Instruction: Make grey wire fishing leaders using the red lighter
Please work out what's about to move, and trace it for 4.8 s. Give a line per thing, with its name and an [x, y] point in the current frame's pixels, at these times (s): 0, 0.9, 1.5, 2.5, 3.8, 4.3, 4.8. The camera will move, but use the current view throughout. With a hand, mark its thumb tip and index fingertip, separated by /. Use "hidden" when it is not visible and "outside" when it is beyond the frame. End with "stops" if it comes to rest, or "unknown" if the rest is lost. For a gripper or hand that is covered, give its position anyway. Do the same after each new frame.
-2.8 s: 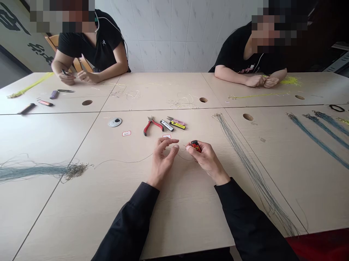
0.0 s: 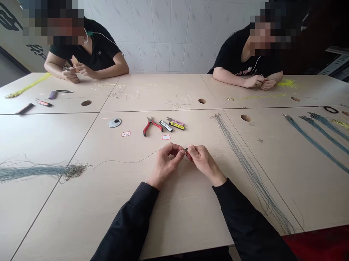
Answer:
red lighter: [188, 153] [191, 148] [189, 152] [191, 149] outside hidden hidden
grey wire leader: [136, 162] [136, 161] [136, 161] [136, 161] [226, 162] [233, 158] [234, 129]
left hand: [185, 151]/[184, 153] [183, 149]/[182, 152] [183, 149]/[183, 151] [182, 148]/[181, 150] [150, 138]/[149, 139] [156, 136]/[152, 150] [154, 136]/[157, 147]
right hand: [187, 146]/[193, 159] [193, 139]/[190, 154] [188, 142]/[194, 157] [182, 148]/[190, 156] outside unknown

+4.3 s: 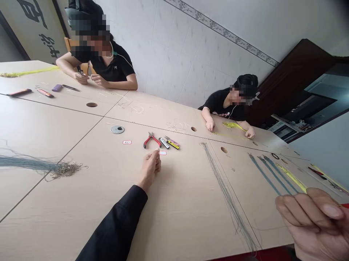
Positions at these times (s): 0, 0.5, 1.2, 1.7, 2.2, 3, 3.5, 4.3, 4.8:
red lighter: [321, 177] [334, 150] [287, 106] [288, 161] [259, 204] [263, 213] [273, 236] [204, 146] [173, 149]
grey wire leader: [218, 175] [222, 153] [248, 110] [241, 166] [229, 199] [235, 204] [245, 222] [226, 192] hidden
left hand: [161, 149]/[154, 160] [160, 149]/[159, 159] [160, 149]/[159, 158] [160, 149]/[160, 158] [163, 149]/[161, 158] [164, 149]/[161, 159] [164, 150]/[162, 160] [162, 149]/[161, 159] [162, 151]/[163, 160]

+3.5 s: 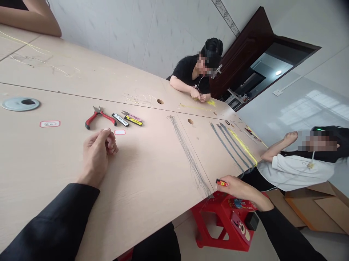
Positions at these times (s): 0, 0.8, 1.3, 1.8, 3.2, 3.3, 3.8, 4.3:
red lighter: [222, 183] [170, 121] [132, 128] [23, 147] [158, 135] [154, 137] [151, 140] [150, 140]
grey wire leader: [204, 179] [191, 160] hidden hidden hidden hidden hidden hidden
grey wire leader: hidden hidden hidden hidden [56, 165] [43, 165] [44, 155] [43, 156]
right hand: [217, 186]/[226, 186] [170, 124]/[168, 122] unknown

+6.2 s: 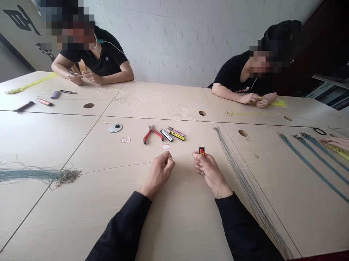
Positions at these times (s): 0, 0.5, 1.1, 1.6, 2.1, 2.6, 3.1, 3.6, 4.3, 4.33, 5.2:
red lighter: [202, 152] [190, 160] [192, 159] stops
left hand: [170, 160]/[168, 165] [174, 160]/[172, 165] [178, 158]/[177, 162] [179, 159]/[177, 163] [179, 161]/[178, 164] [180, 162]/[178, 165] [181, 162]/[179, 166] [179, 163]/[178, 166] [178, 163]/[177, 166] [178, 163]/[177, 166] [178, 160]/[178, 162]
right hand: [191, 154]/[193, 159] [180, 161]/[181, 167] [182, 159]/[183, 164] [183, 159]/[182, 161] [183, 159]/[182, 162] [183, 160]/[183, 164] stops

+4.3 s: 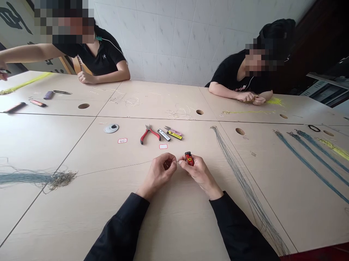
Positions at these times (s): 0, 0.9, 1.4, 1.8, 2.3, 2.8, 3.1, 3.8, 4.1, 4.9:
left hand: [176, 162]/[175, 166] [176, 160]/[176, 162] [178, 160]/[176, 165] [179, 161]/[177, 166] [178, 159]/[178, 159] [176, 157]/[175, 161] [177, 158]/[176, 160] [177, 158]/[175, 162] stops
right hand: [179, 161]/[180, 164] [181, 160]/[182, 164] [182, 158]/[181, 162] [181, 158]/[182, 164] [180, 158]/[182, 165] [179, 160]/[178, 164] [179, 160]/[179, 164] [179, 159]/[179, 165] [179, 159]/[180, 165] [186, 154]/[186, 170]

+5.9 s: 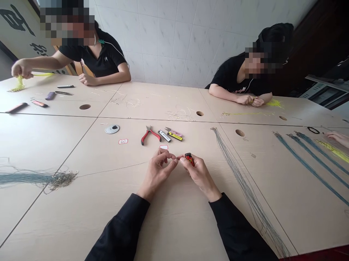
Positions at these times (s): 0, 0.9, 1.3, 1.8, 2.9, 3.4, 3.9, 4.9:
red lighter: [190, 159] [190, 160] [189, 160] [188, 160] [184, 165] [190, 156] stops
right hand: [182, 157]/[178, 162] [181, 159]/[184, 168] [180, 160]/[182, 167] [180, 160]/[183, 167] [185, 155]/[188, 170] [186, 154]/[186, 155] [187, 154]/[187, 153] [188, 155]/[186, 151]

